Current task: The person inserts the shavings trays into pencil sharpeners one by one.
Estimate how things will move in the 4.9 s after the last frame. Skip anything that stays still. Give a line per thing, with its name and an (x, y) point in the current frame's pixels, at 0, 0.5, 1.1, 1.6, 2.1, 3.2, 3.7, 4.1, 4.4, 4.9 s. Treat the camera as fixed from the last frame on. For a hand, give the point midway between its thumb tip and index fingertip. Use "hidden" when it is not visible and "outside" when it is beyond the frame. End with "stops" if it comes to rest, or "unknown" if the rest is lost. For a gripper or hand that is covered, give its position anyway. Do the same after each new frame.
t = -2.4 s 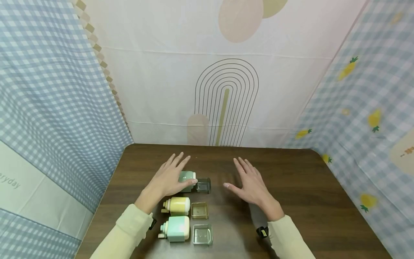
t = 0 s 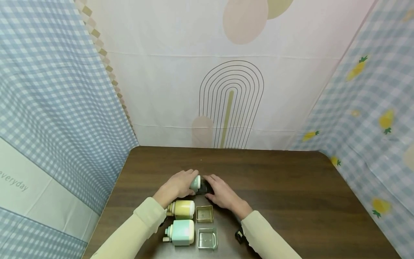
left hand: (198, 186) (198, 185) (199, 184) (199, 183) (199, 183) (201, 185) (198, 197) (196, 202) (196, 204) (195, 205)
right hand: (205, 184) (203, 183) (199, 182) (197, 181) (197, 182) (219, 186) (226, 202) (222, 207) (218, 209) (213, 210)

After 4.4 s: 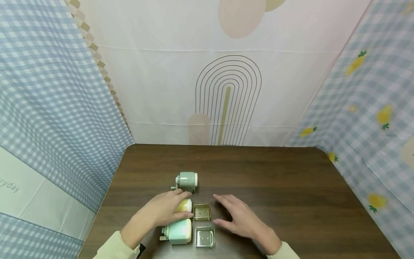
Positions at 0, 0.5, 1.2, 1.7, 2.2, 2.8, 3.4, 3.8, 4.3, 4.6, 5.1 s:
right hand: (215, 207) (210, 208) (207, 210) (207, 209) (205, 207) (201, 207) (199, 205) stops

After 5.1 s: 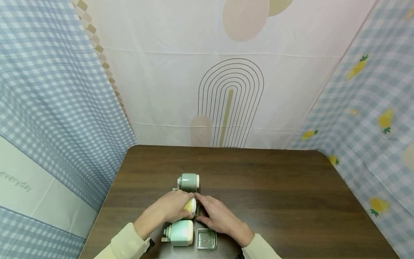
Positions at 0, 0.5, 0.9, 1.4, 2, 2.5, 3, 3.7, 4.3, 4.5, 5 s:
left hand: (196, 208) (195, 206) (195, 207) (195, 206) (194, 207) (195, 207) (195, 201) (199, 218) (194, 234) stops
right hand: (197, 204) (195, 203) (194, 203) (192, 204) (191, 203) (191, 204) (197, 206) (211, 229) (209, 240) (209, 238) (206, 235)

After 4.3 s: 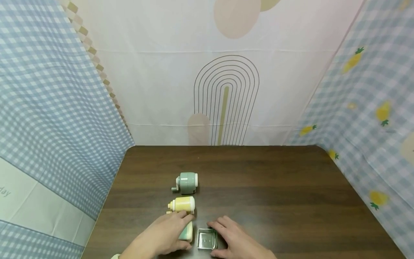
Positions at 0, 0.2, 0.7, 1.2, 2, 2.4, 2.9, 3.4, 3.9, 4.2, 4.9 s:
clear greenish shavings tray: (208, 239) (208, 237) (203, 234) (202, 232) (201, 232) (200, 232) stops
right hand: (209, 237) (210, 235) (207, 232) (201, 230) (201, 229) (199, 227) (197, 226) (195, 227) (194, 227) stops

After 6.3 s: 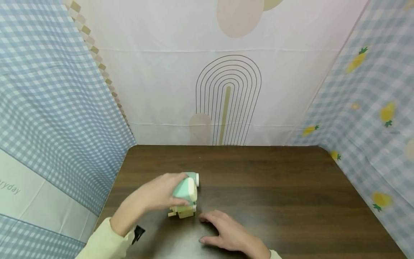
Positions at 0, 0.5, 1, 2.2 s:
mint and cream pencil sharpener: (185, 191) (190, 158) (188, 169) (190, 229)
left hand: (191, 191) (195, 159) (193, 171) (194, 231)

